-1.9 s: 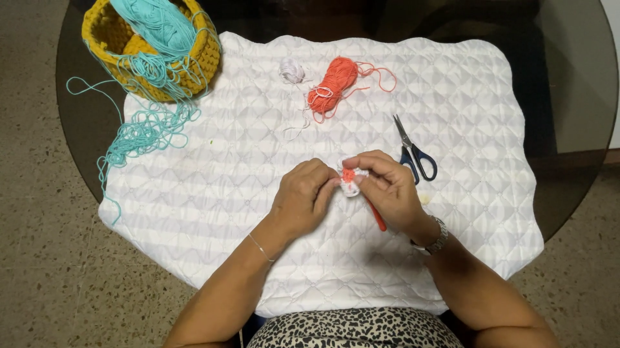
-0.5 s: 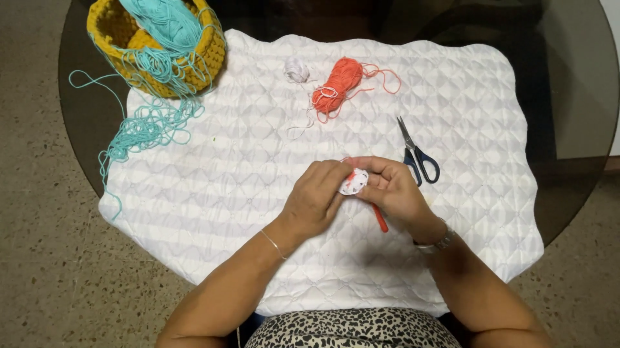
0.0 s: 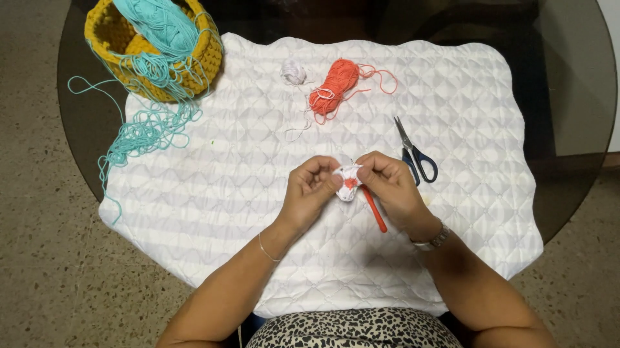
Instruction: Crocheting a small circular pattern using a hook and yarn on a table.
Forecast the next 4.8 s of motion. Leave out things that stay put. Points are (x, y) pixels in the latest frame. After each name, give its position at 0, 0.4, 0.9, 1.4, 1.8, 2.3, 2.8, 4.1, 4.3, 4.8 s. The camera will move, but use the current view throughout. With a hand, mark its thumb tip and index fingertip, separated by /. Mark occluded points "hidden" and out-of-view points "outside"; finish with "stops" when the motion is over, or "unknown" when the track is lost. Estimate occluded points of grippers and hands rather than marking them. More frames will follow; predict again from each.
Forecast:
white and coral crochet circle: (348, 183) (351, 179) (344, 184) (345, 189) (337, 195) (332, 200) hidden (326, 199) stops
turquoise yarn strand: (145, 134) (145, 134) (145, 134) (145, 134) (145, 134) (145, 134) (140, 137) (240, 141) (228, 142) (245, 145)
left hand: (343, 177)/(340, 169) (341, 173)/(339, 168) (347, 173)/(344, 178) (339, 170)/(339, 178) (340, 172)/(339, 174) (292, 158)/(293, 140) (105, 213)/(103, 212) (104, 173)/(120, 151) outside (303, 132)/(311, 134)
right hand: (356, 163)/(356, 181) (341, 190)/(355, 165) (347, 173)/(345, 174) (356, 165)/(348, 178) (330, 196)/(334, 189) (326, 207)/(335, 169) (318, 241)/(304, 195) (377, 141)/(377, 148) (387, 122)/(385, 132) (323, 187)/(319, 163)

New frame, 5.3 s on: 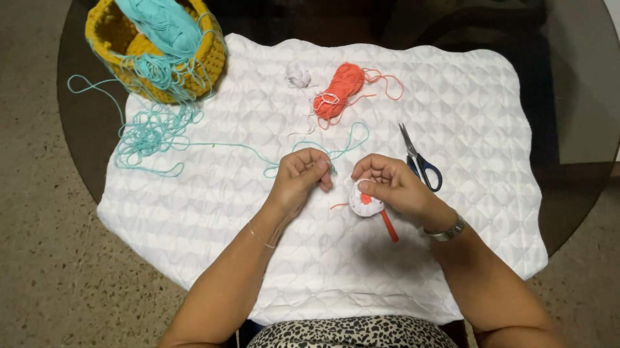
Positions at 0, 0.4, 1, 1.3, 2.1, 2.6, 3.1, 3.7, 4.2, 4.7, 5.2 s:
white and coral crochet circle: (365, 199) (357, 220) (357, 222) (360, 204) (352, 195) (350, 196) (350, 199) (348, 194) (329, 184) (346, 195) (343, 189)
orange-handled crochet hook: (387, 223) (387, 223) (387, 223) (387, 223) (387, 223) (387, 223) (387, 223) (387, 223) (377, 212) (376, 182) (376, 180)
turquoise yarn strand: (262, 158) (255, 150) (251, 146) (266, 159) (263, 161) stops
left hand: (327, 159)/(330, 164) (303, 144)/(303, 149) (306, 146)/(309, 148) (352, 183)/(346, 175) (354, 188)/(354, 187) (323, 158)/(329, 152) (338, 176)/(337, 179) (348, 185)/(346, 177) (330, 176)/(329, 169) (343, 188)/(344, 176) (338, 183)/(337, 172)
right hand: (358, 186)/(353, 177) (366, 173)/(362, 169) (352, 212)/(353, 207) (361, 196)/(359, 192) (353, 183)/(351, 186) (353, 182)/(352, 185) (349, 190)/(349, 190) (367, 170)/(367, 166) (359, 202)/(378, 201) (351, 185)/(349, 176) (349, 183)/(349, 177)

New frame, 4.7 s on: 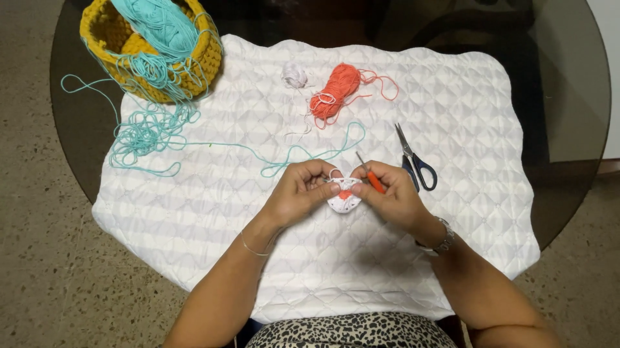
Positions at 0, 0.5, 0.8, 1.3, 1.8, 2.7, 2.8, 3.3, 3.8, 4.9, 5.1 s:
white and coral crochet circle: (344, 195) (341, 190) (344, 200) (336, 188) (337, 180) (338, 191) (339, 188) (337, 190) (335, 188) (318, 202) (319, 209)
orange-handled crochet hook: (375, 182) (376, 181) (372, 185) (374, 176) (355, 186) (358, 194) (359, 190) (355, 192) (346, 194) (344, 192) (364, 204)
left hand: (342, 189)/(342, 177) (337, 184)/(335, 173) (342, 197)/(341, 182) (335, 177)/(335, 170) (334, 176)/(333, 163) (319, 164)/(319, 152) (317, 163)/(320, 149) (323, 168)/(321, 159) (328, 168)/(337, 177) (322, 170)/(323, 190) (328, 175)/(330, 197)
right hand: (349, 186)/(347, 177) (348, 184)/(348, 178) (344, 188)/(342, 187) (363, 175)/(349, 156) (350, 185)/(339, 162) (344, 188)/(333, 171) (348, 185)/(337, 169) (346, 189)/(333, 162) (340, 193)/(333, 170) (364, 185)/(335, 183) (354, 200)/(337, 192)

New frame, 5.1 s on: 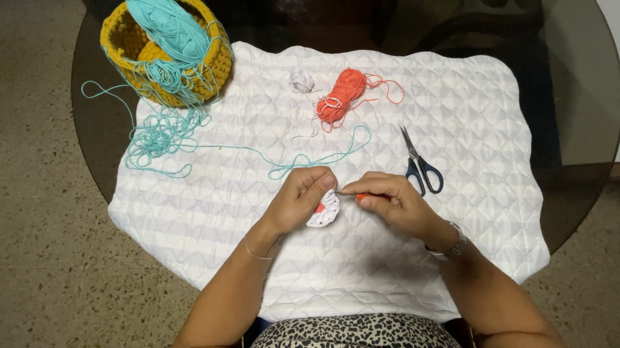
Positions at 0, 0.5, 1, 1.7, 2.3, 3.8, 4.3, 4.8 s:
white and coral crochet circle: (323, 208) (344, 202) (374, 221) (389, 239) (349, 205) (329, 203) (333, 205) (324, 208)
orange-handled crochet hook: (361, 197) (364, 193) (378, 192) (369, 191) (361, 190) (359, 188) (358, 179) (359, 188)
left hand: (332, 175)/(334, 196) (332, 176)/(340, 185) (230, 119)/(230, 113) (350, 250)/(342, 134) (352, 190)/(333, 149) (340, 187)/(343, 154) (337, 185)/(329, 148) (334, 195)/(344, 161)
right hand: (358, 199)/(341, 191) (340, 191)/(338, 181) (367, 196)/(363, 195) (380, 213)/(376, 214) (352, 186)/(347, 186) (362, 185)/(342, 179) (359, 177)/(350, 171) (362, 185)/(347, 183)

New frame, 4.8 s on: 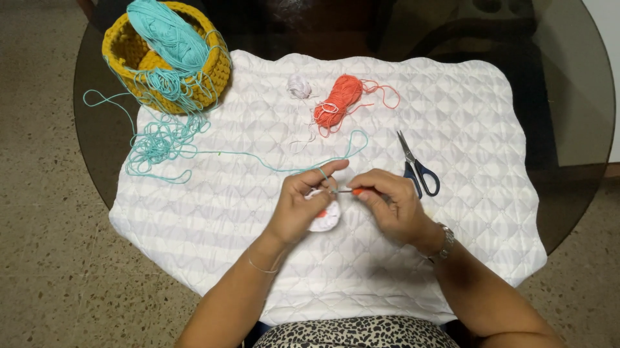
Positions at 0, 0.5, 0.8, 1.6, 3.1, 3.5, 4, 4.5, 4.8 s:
white and coral crochet circle: (324, 212) (329, 210) (311, 212) (335, 209) (327, 194) (334, 193) (331, 190) (334, 207) (333, 206)
orange-handled crochet hook: (357, 191) (354, 182) (351, 184) (354, 191) (373, 182) (351, 187) (367, 179) (360, 191) (354, 190)
left hand: (333, 198)/(342, 165) (333, 188)/(323, 144) (321, 192)/(335, 164) (343, 194)/(333, 151) (330, 184)/(331, 151) (337, 186)/(327, 157) (327, 179)/(335, 158) (345, 192)/(349, 164) (346, 190)/(350, 172)
right hand: (361, 188)/(346, 187) (357, 181)/(347, 178) (381, 184)/(351, 183) (351, 192)/(341, 178) (368, 187)/(342, 184) (357, 189)/(340, 180) (366, 181)/(338, 174) (364, 189)/(341, 179) (362, 187)/(336, 181)

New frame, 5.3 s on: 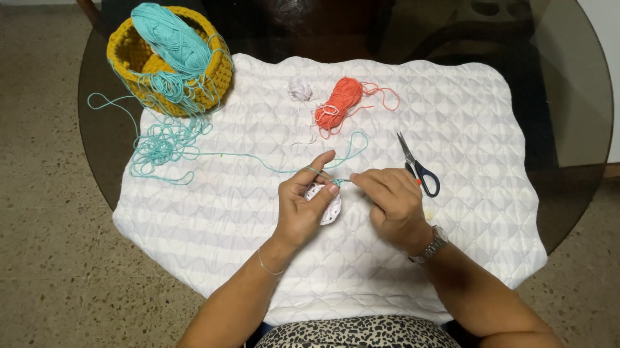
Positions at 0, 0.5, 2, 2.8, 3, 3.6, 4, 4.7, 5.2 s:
orange-handled crochet hook: (355, 181) (363, 188) (353, 195) (350, 189) (351, 197) (362, 188) (355, 187) (361, 183) (350, 190)
left hand: (338, 185)/(330, 151) (333, 185)/(341, 165) (337, 193)/(338, 184) (344, 190)/(335, 183) (344, 191)/(335, 164) (334, 184)/(340, 175) (346, 189)/(347, 164) (334, 188)/(336, 159) (340, 189)/(339, 183)
right hand: (380, 189)/(351, 178) (366, 184)/(350, 184) (350, 195)/(341, 174) (366, 188)/(339, 182) (351, 200)/(347, 188) (367, 188)/(341, 179) (362, 184)/(339, 183) (375, 179)/(355, 180) (348, 193)/(342, 180)

